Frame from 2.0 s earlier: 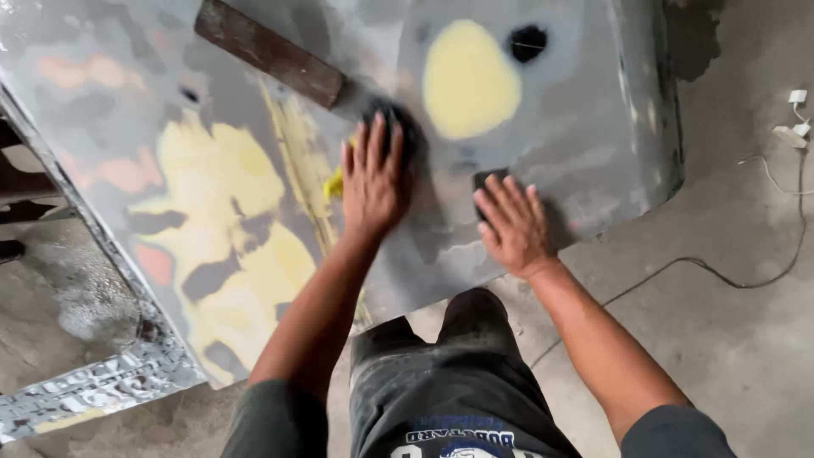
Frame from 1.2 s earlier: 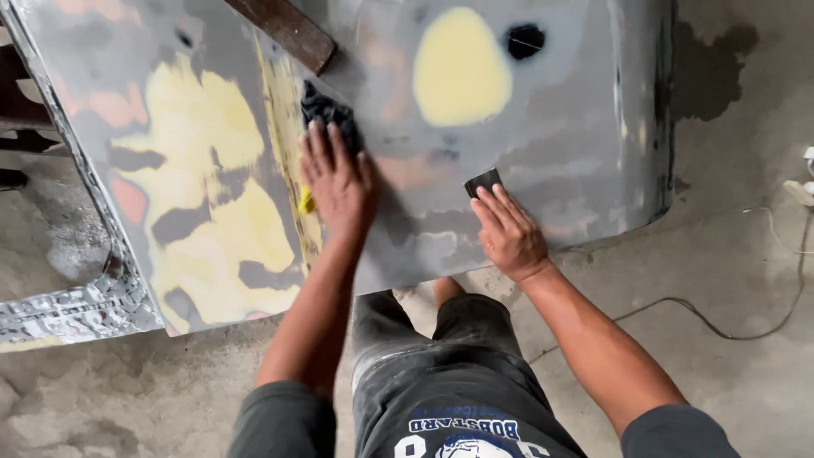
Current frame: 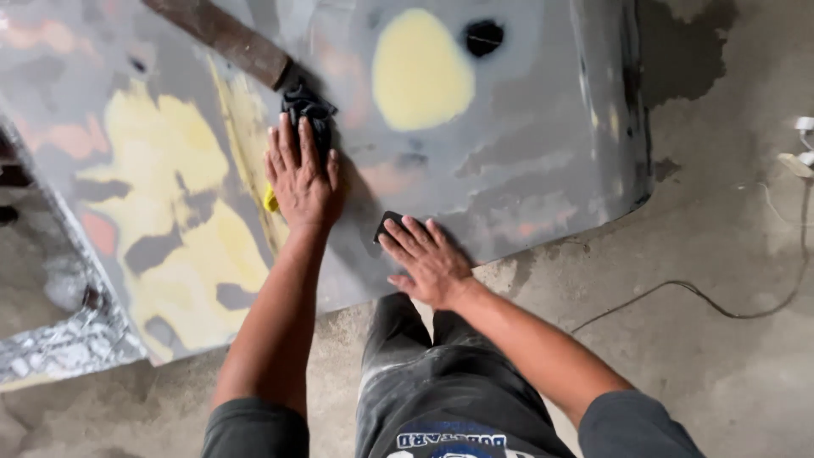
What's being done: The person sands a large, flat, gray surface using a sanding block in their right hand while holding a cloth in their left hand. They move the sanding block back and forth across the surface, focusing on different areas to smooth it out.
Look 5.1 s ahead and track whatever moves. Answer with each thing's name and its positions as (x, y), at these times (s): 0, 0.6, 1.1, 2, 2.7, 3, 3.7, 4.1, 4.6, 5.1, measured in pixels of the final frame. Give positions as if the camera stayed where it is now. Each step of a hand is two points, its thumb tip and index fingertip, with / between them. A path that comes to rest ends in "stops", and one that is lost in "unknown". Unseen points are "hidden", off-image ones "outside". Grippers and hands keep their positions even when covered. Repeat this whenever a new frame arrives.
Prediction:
small black sanding block: (393, 233) (426, 212) (384, 219) (499, 89) (404, 155) (442, 164) (473, 135) (368, 182) (477, 107) (511, 121)
dark gray and yellow cloth: (301, 135) (346, 107) (285, 107) stops
left hand: (333, 155)/(302, 117) (386, 143)/(360, 98) (323, 128)/(279, 92) (341, 140)/(294, 97) (335, 143)/(288, 99) stops
right hand: (392, 280)/(383, 235) (428, 254)/(424, 209) (386, 268)/(378, 216) (446, 126)/(487, 81) (380, 210)/(394, 159) (430, 212)/(434, 165) (449, 185)/(466, 133) (355, 240)/(367, 181) (430, 155)/(469, 103) (467, 167)/(495, 117)

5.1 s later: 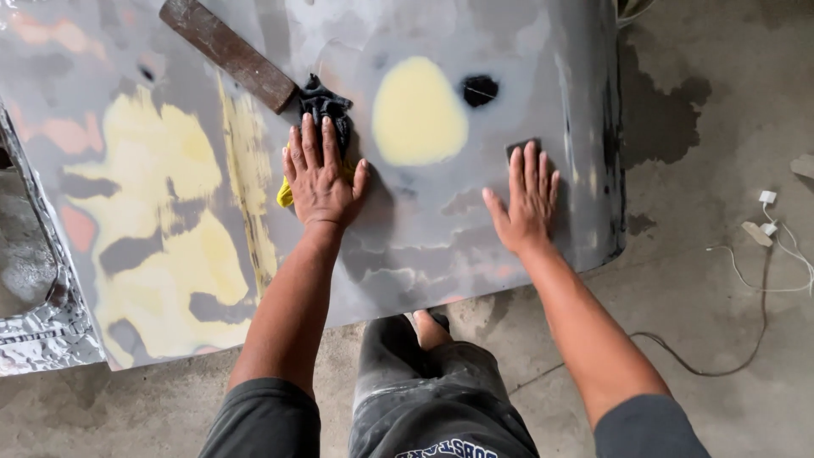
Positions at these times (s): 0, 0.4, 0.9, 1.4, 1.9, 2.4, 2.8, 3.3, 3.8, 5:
small black sanding block: (525, 156) (395, 252) (410, 209) (416, 119) (498, 28) (516, 75) (382, 193) (359, 116) (428, 39) (500, 109)
dark gray and yellow cloth: (320, 127) (320, 131) (318, 131) (318, 129) (316, 113) (311, 110) (308, 113) (304, 117) stops
left hand: (364, 162)/(324, 118) (362, 164)/(323, 122) (359, 164)/(321, 122) (359, 163)/(323, 119) (354, 148)/(321, 106) (348, 148)/(318, 105) (344, 152)/(314, 111) (340, 152)/(309, 111) stops
right hand: (482, 195)/(511, 152) (394, 300)/(386, 254) (391, 267)/(403, 210) (391, 178)/(413, 121) (447, 77)/(481, 26) (482, 130)/(504, 81) (395, 255)/(379, 204) (363, 181)/(357, 119) (395, 102)/(413, 44) (446, 151)/(483, 109)

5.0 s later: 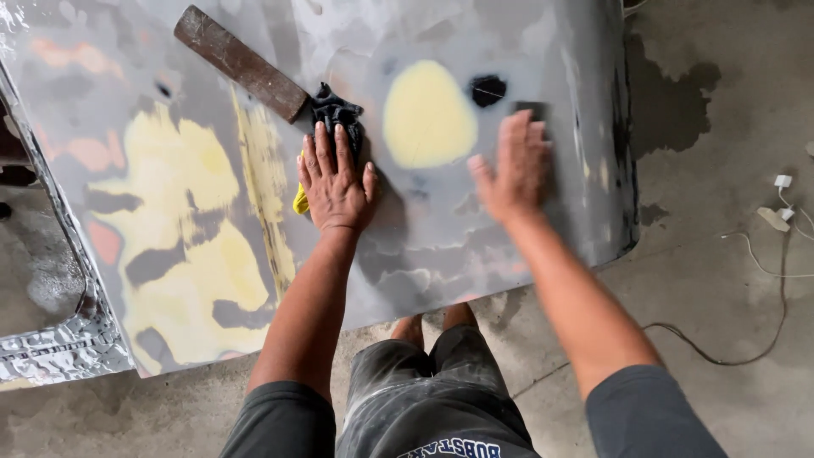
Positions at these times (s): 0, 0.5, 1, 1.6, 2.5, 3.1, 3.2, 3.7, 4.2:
small black sanding block: (529, 118) (559, 155) (552, 209) (563, 197) (570, 191) (579, 181) (578, 182) (574, 183) (568, 190)
dark gray and yellow cloth: (332, 135) (332, 137) (371, 209) (478, 215) (454, 171) (367, 94) (348, 92) (540, 144) (355, 181)
long brown wooden block: (242, 64) (242, 64) (242, 64) (242, 64) (242, 64) (251, 84) (246, 86) (237, 92) (237, 92)
left hand: (369, 167)/(337, 126) (372, 168)/(338, 126) (400, 249)/(382, 208) (510, 243)/(501, 206) (486, 194)/(473, 157) (383, 106)/(352, 74) (368, 97)/(328, 73) (545, 175)/(556, 137) (387, 202)/(356, 179)
right hand: (474, 161)/(511, 118) (513, 192)/(545, 152) (522, 245)/(542, 208) (541, 230)/(552, 197) (538, 224)/(562, 187) (543, 217)/(573, 179) (542, 217)/(572, 179) (538, 221)/(569, 183) (527, 226)/(558, 187)

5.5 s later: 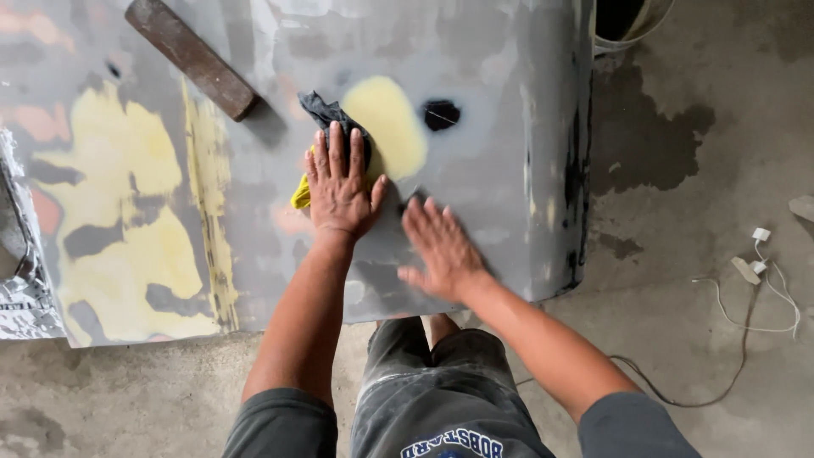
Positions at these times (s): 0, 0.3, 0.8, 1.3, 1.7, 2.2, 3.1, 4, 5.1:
small black sanding block: (416, 207) (513, 126) (512, 121) (477, 134) (407, 249) (411, 256) (512, 127) (413, 263) (433, 260)
left hand: (382, 177)/(352, 129) (388, 186)/(367, 136) stops
right hand: (404, 271)/(409, 212) (469, 180)/(492, 132) (476, 166)/(503, 118) (461, 186)/(470, 138) (418, 293)/(409, 240) (418, 301)/(409, 249) (471, 186)/(499, 135) (402, 318)/(407, 268) (415, 320)/(428, 265)

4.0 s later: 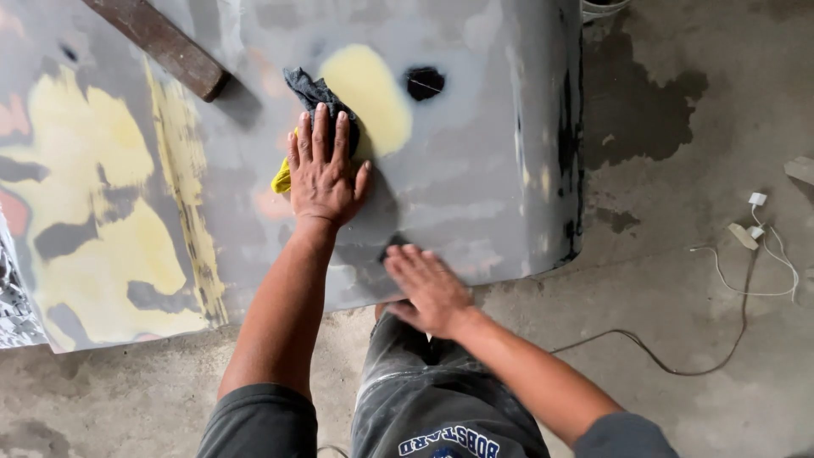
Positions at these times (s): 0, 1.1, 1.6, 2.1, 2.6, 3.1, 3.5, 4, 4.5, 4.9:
small black sanding block: (398, 251) (419, 247) (556, 177) (548, 113) (540, 125) (445, 174) (383, 132) outside outside (358, 83)
dark gray and yellow cloth: (319, 123) (321, 123) (325, 126) (324, 127) (319, 122) (316, 112) (314, 104) (310, 109) stops
right hand: (389, 308)/(392, 256) (402, 308)/(414, 252) (513, 217)/(554, 171) (487, 150)/(540, 105) (496, 170)/(529, 121) (444, 229)/(442, 180) (379, 204)/(387, 138) (477, 6)/outside (488, 46)/outside (357, 156)/(351, 91)

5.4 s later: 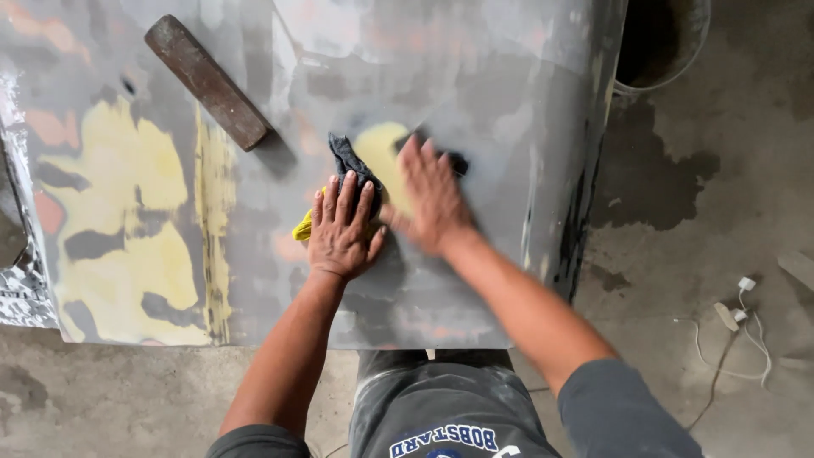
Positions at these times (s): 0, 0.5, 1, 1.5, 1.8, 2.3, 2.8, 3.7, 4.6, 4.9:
small black sanding block: (415, 146) (531, 126) (534, 166) (419, 232) (523, 148) (427, 255) (394, 235) (422, 213) (386, 81) (368, 232)
dark gray and yellow cloth: (346, 184) (346, 188) (348, 180) (340, 187) (342, 184) (341, 187) (339, 186) (308, 183) (285, 179) (285, 110)
long brown wooden block: (207, 83) (207, 83) (207, 83) (207, 83) (207, 83) (207, 83) (207, 83) (207, 83) (219, 82) (206, 61)
left hand: (383, 229)/(369, 181) (383, 230)/(366, 184) (384, 227)/(367, 180) (379, 229)/(363, 182) (380, 227)/(363, 179) (380, 228)/(362, 181) (370, 227)/(359, 182) (328, 215)/(308, 176) (310, 209)/(295, 159) (317, 132)/(297, 81)
right hand: (385, 210)/(407, 150) (476, 170)/(522, 125) (496, 209)/(527, 165) (407, 288)/(413, 235) (483, 192)/(515, 146) (431, 305)/(431, 256) (393, 299)/(387, 244) (426, 272)/(420, 220) (360, 143)/(376, 88) (374, 277)/(368, 231)

